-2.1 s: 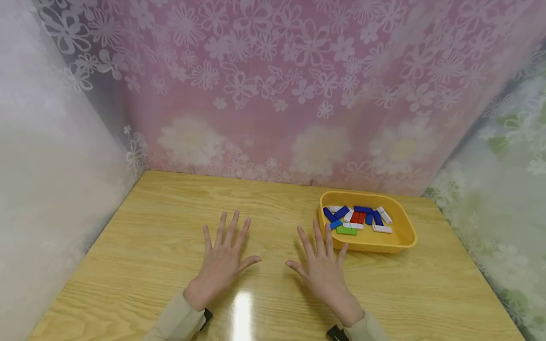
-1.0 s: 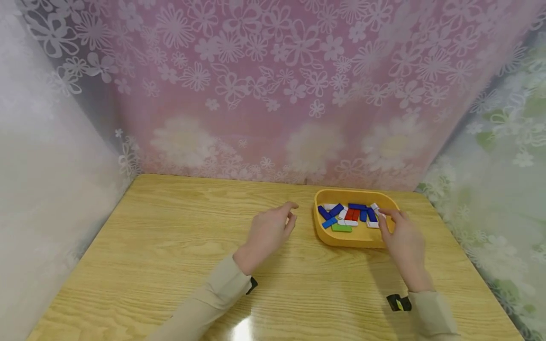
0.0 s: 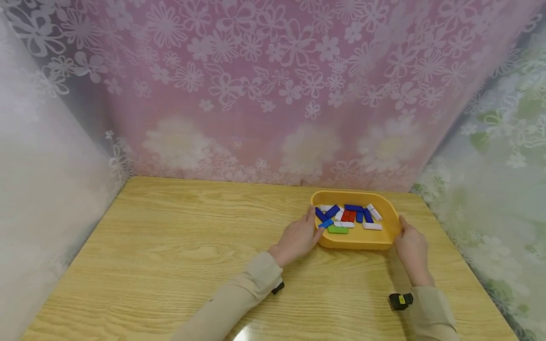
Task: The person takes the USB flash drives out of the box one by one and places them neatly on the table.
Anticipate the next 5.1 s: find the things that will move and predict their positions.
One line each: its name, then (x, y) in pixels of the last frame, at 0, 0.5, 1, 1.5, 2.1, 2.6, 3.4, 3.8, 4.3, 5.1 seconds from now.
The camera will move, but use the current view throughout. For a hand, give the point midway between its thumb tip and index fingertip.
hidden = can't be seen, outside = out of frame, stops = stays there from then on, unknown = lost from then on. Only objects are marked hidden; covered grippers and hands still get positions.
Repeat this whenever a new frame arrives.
yellow plastic box: (355, 220) (352, 220) (348, 221) (342, 220) (331, 218) (322, 217) (307, 215) (300, 214) (292, 213) (277, 211)
left hand: (323, 216) (320, 216) (315, 216) (308, 215) (296, 213) (287, 211) (273, 210) (265, 210) (256, 208) (242, 208)
right hand: (407, 223) (405, 224) (401, 224) (394, 223) (382, 222) (371, 218) (358, 216) (350, 214) (340, 213) (325, 212)

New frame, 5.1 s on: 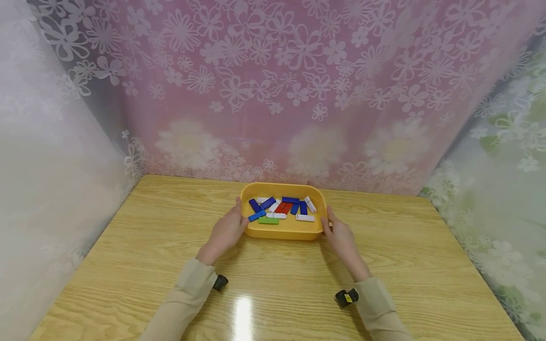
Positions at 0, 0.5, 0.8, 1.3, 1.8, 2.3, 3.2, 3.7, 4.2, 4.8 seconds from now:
green USB flash drive: (269, 221) (269, 221) (269, 221) (269, 221) (269, 221) (269, 221) (269, 221) (269, 221) (275, 230) (273, 229)
left hand: (249, 207) (247, 205) (246, 208) (245, 212) (246, 214) (246, 214) (249, 207) (279, 222) (280, 228) (279, 230)
right hand: (331, 213) (331, 213) (330, 216) (331, 220) (317, 224) (305, 239) stops

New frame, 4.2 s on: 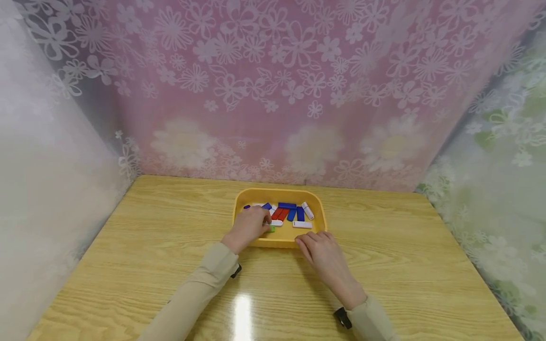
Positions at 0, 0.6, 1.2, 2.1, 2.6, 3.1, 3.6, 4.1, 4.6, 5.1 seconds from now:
green USB flash drive: (270, 229) (270, 228) (269, 227) (237, 221) (206, 248) (198, 259) (201, 270) stops
left hand: (277, 227) (276, 229) (276, 227) (251, 215) (221, 238) (213, 249) (215, 260) (213, 263) (219, 241) (252, 217)

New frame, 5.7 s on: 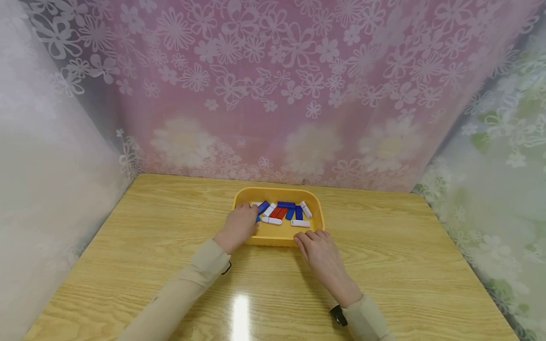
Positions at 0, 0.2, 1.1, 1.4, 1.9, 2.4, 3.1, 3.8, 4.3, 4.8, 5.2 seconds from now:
light blue USB flash drive: (258, 220) (259, 219) (260, 220) (260, 220) (260, 221) (261, 215) (228, 227) (217, 258) (213, 262) (209, 269) (208, 269)
left hand: (262, 219) (262, 218) (262, 213) (263, 214) (263, 215) (274, 210) (241, 221) (230, 251) (226, 257) (223, 265) (221, 250)

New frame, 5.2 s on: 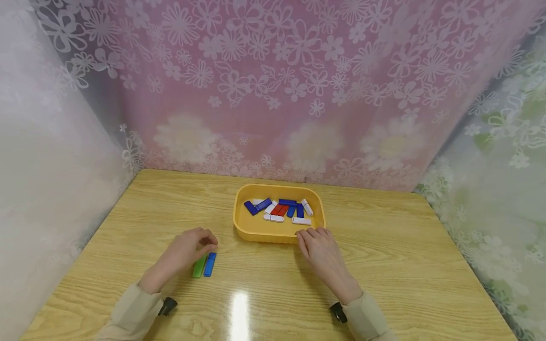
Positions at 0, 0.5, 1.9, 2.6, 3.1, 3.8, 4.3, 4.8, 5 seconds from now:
white USB flash drive: (274, 218) (274, 218) (276, 222) (276, 215) (266, 217) (239, 227) (226, 248) (224, 251) (223, 254)
left hand: (222, 246) (241, 217) (281, 222) (286, 215) (280, 213) (252, 222) (238, 241) (236, 246) (235, 249)

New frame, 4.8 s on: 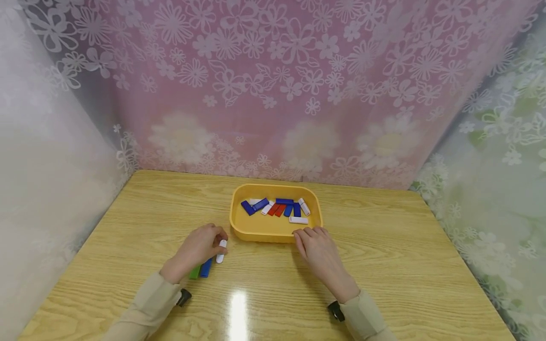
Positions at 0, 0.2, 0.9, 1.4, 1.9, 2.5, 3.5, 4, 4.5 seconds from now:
white USB flash drive: (221, 251) (220, 254) (215, 266) stops
dark blue USB flash drive: (247, 207) (247, 207) (247, 207) (247, 207) (247, 207) (254, 211) (258, 219) (252, 221) (236, 237)
left hand: (233, 246) (232, 249) (228, 252) (236, 230) (258, 205) (258, 207) (272, 217) (266, 217) (251, 233)

